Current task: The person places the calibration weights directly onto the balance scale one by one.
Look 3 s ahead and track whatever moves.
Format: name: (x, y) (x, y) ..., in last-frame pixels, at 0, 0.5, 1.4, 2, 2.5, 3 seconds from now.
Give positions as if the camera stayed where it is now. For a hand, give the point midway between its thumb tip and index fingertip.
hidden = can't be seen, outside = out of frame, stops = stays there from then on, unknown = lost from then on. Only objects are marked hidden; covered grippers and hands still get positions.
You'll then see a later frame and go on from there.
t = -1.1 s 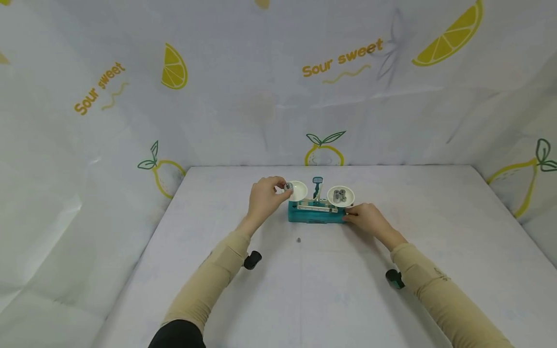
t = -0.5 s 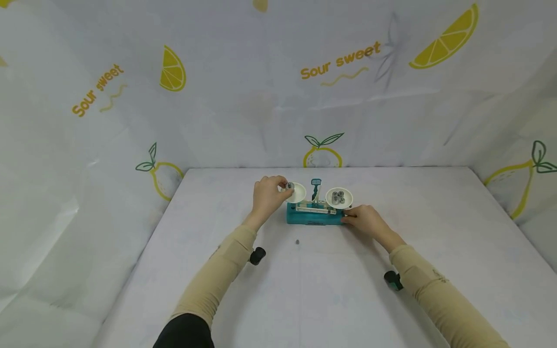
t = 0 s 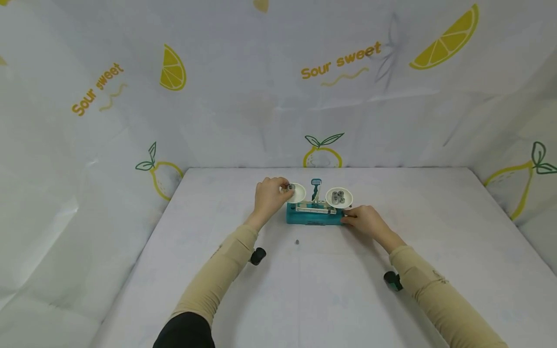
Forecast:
small silver calibration weight: (297, 242) (297, 242) (297, 242) (297, 242) (297, 241) (291, 223)
left hand: (298, 189) (296, 189) (301, 227) (303, 240) (304, 240) (297, 223)

